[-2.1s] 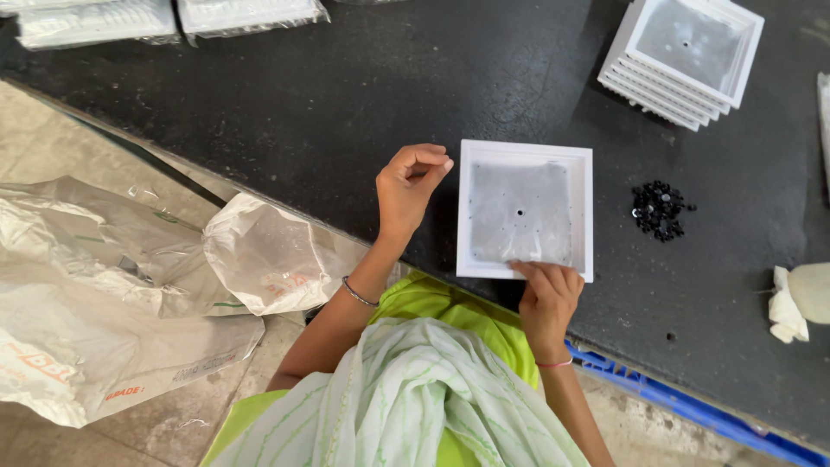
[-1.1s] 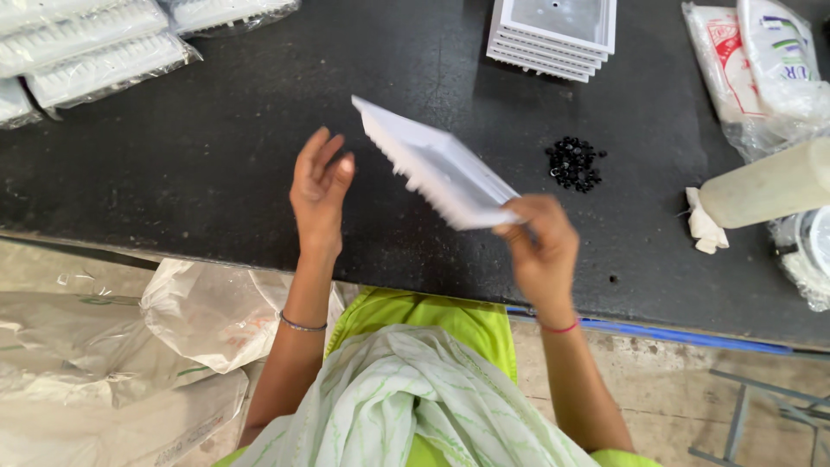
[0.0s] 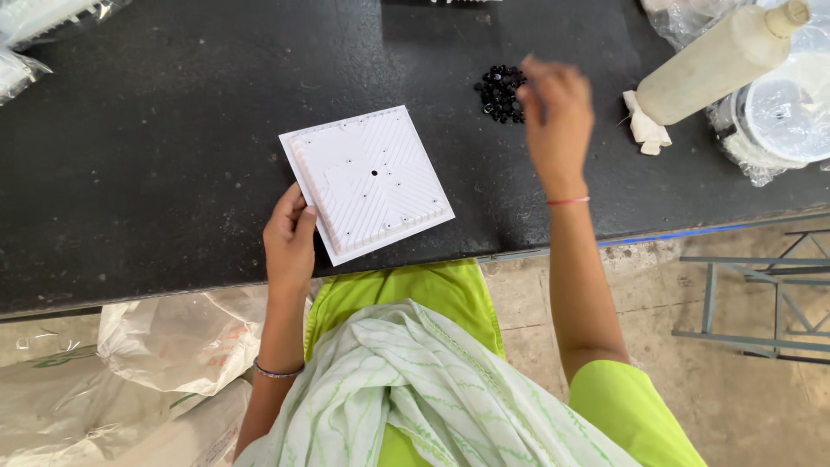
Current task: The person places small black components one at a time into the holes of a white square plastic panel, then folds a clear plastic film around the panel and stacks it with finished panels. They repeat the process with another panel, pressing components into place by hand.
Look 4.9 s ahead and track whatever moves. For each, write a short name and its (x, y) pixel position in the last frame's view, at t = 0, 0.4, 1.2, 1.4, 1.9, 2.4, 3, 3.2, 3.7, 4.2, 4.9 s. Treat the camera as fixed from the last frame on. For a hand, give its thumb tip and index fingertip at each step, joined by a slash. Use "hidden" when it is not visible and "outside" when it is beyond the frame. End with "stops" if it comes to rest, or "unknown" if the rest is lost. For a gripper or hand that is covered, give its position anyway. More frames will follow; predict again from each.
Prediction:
small black grommet: hidden hidden hidden hidden (502, 132) (489, 120) (383, 175) stops
left hand: (312, 207)/(306, 181) (321, 212)/(315, 186) (319, 218)/(312, 191) (321, 216)/(313, 189) (318, 217)/(312, 190) (326, 216)/(316, 188) stops
right hand: (523, 88)/(525, 61) (499, 107)/(498, 101) (497, 124)/(492, 118) (505, 121)/(500, 114) (503, 133)/(506, 125) (483, 125)/(488, 116) (387, 181)/(379, 169) (386, 182)/(378, 170) (387, 169)/(363, 108) (391, 183)/(346, 111) (357, 92)/outside

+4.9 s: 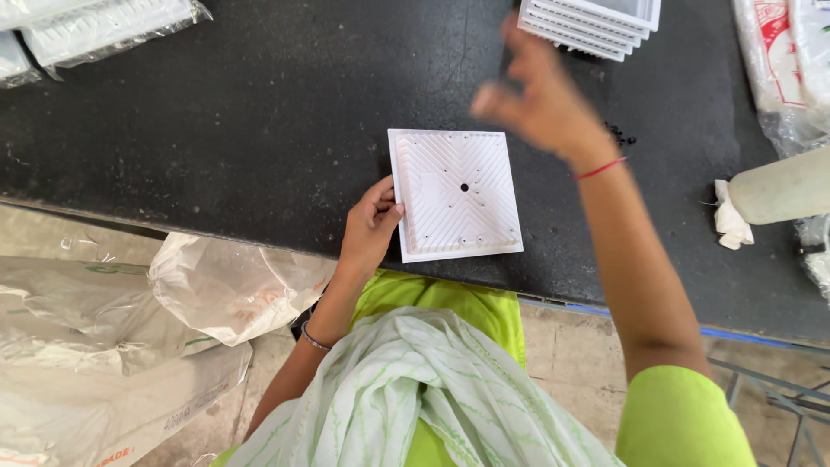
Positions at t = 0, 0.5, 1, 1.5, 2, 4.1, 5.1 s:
white square plastic panel: (455, 195) (499, 204) (585, 16) outside outside stops
small black grommet: (464, 188) (486, 227) (550, 83) outside outside hidden hidden
left hand: (403, 207)/(403, 178) (410, 211)/(416, 185) (390, 201)/(376, 168) (393, 204)/(396, 191) (395, 205)/(398, 195) outside (409, 147)/(391, 60)
right hand: (476, 104)/(510, 20) (525, 181)/(513, 166) (652, 38)/(647, 15) outside (606, 7)/outside (471, 228)/(467, 226) (393, 194)/(417, 123)

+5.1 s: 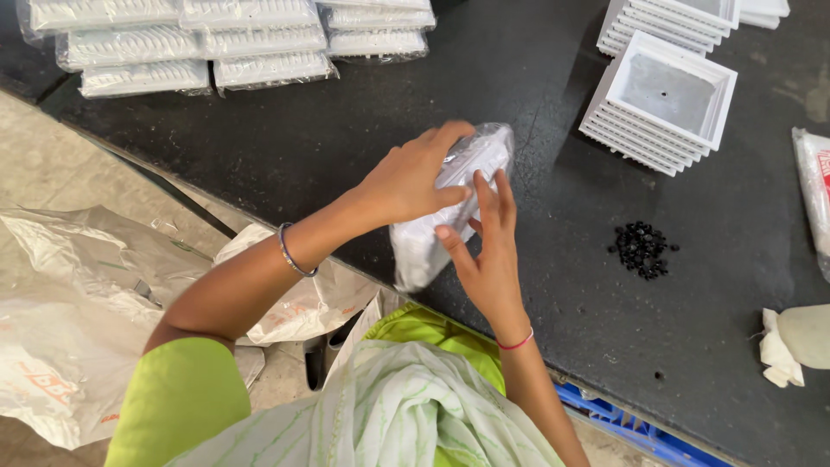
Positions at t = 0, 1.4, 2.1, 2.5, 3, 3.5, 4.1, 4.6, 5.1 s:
white square plastic panel: (444, 201) (476, 204) (531, 241) (510, 251) (455, 202) (472, 196) (472, 204) (483, 210) (476, 206)
white square plastic panel: hidden (499, 227) (535, 284) (531, 294) (500, 229) (503, 241) hidden hidden hidden
clear plastic bag: (450, 204) (481, 215) (515, 249) (491, 255) (447, 203) (464, 194) (467, 201) (475, 205) (474, 214)
left hand: (466, 194)/(468, 127) (480, 197)/(490, 187) (533, 252)/(545, 219) (529, 276)/(560, 232) (473, 242)/(498, 210) (473, 244)/(494, 224) (517, 233)/(519, 232) (546, 211)/(548, 207) (441, 127)/(432, 133)
right hand: (443, 227)/(477, 176) (505, 204)/(518, 194) (543, 229)/(572, 198) (580, 218)/(573, 198) (539, 203)/(538, 194) (551, 241)/(559, 227) (565, 247)/(582, 233) (483, 266)/(479, 259) (511, 286)/(510, 262)

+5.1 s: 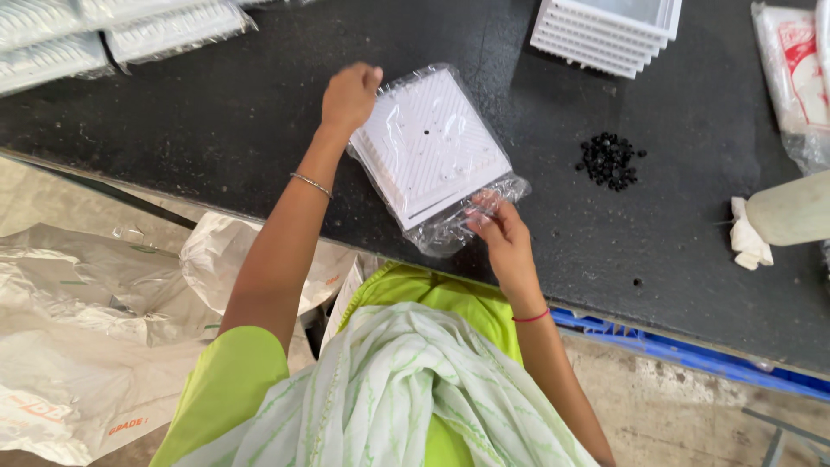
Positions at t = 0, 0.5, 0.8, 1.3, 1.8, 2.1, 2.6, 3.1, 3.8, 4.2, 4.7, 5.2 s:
white square plastic panel: (427, 147) (431, 172) (436, 176) (463, 164) (447, 139) (447, 139) (447, 139) (447, 139) (447, 139) (443, 133) (459, 162) (464, 156)
clear plastic bag: (433, 158) (441, 176) (448, 175) (318, 137) (162, 238) (266, 257) hidden hidden hidden hidden hidden hidden
left hand: (381, 69)/(374, 77) (375, 147)/(374, 149) (374, 156)/(370, 156) (208, 133)/(203, 124) (142, 311)/(138, 305) (307, 279)/(299, 279) (262, 247)/(260, 246) (308, 245)/(304, 232) (309, 152)/(321, 143) (375, 127)/(379, 115) (395, 179)/(395, 159) (387, 182)/(376, 161)
right hand: (483, 225)/(479, 201) (497, 199)/(497, 193) (507, 195)/(508, 192) (544, 177)/(540, 176) (547, 165)/(545, 160) (547, 168)/(545, 161) (533, 181)/(531, 177) (515, 170)/(514, 171) (499, 147)/(503, 142) (491, 183)/(500, 165) (518, 206)/(518, 186) (530, 214)/(539, 179)

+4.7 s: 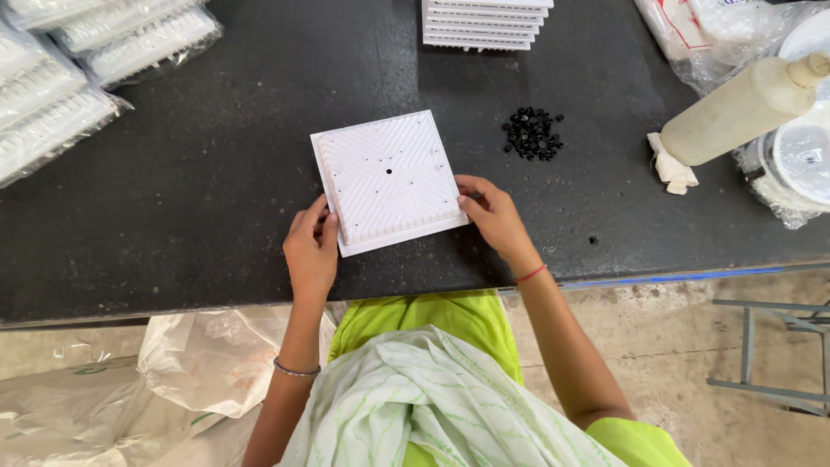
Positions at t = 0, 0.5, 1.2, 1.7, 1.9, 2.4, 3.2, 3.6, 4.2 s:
left hand: (333, 215)/(327, 196) (326, 223)/(307, 207) (330, 224)/(318, 208) (330, 223)/(320, 210) (330, 222)/(320, 208) (330, 226)/(321, 211) (326, 227)/(319, 214) (310, 229)/(272, 206) (437, 280)/(424, 257)
right hand: (460, 202)/(455, 182) (474, 206)/(471, 171) (502, 255)/(515, 194) (460, 254)/(457, 187) (475, 232)/(485, 180) (484, 231)/(493, 194) (493, 221)/(502, 196) (498, 222)/(498, 207) (440, 258)/(432, 239)

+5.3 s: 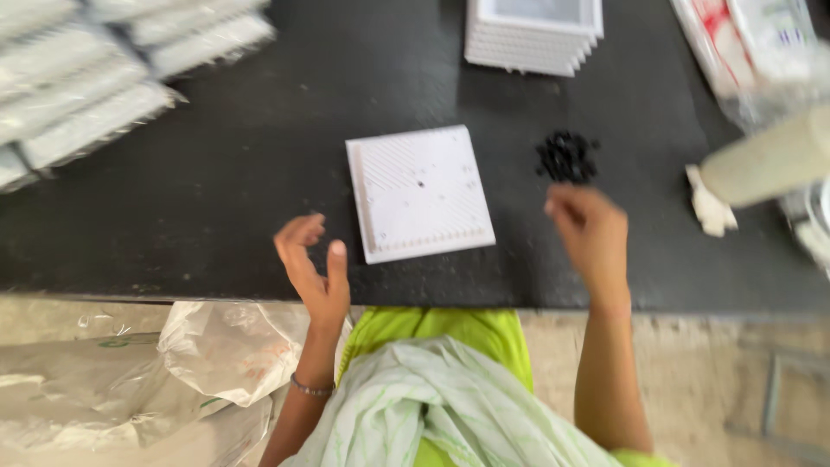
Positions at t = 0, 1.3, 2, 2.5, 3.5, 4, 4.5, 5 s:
white square plastic panel: (419, 193) (419, 193) (419, 193) (419, 193) (419, 193) (419, 193) (452, 192) (458, 193)
small black grommet: hidden (453, 169) (422, 182) (420, 183) (420, 183) (420, 183) (452, 183) (459, 183)
left hand: (340, 240)/(321, 218) (346, 237)/(329, 219) (350, 238)/(337, 222) (350, 239)/(337, 223) (362, 233)/(347, 210) (378, 230)/(357, 201) (399, 242)/(389, 207) (371, 238)/(360, 211)
right hand: (551, 205)/(553, 191) (463, 176)/(459, 163) (429, 185)/(422, 177) (429, 175)/(408, 123) (427, 185)/(395, 128) (519, 169)/(507, 165) (529, 161)/(496, 175) (511, 148)/(492, 168)

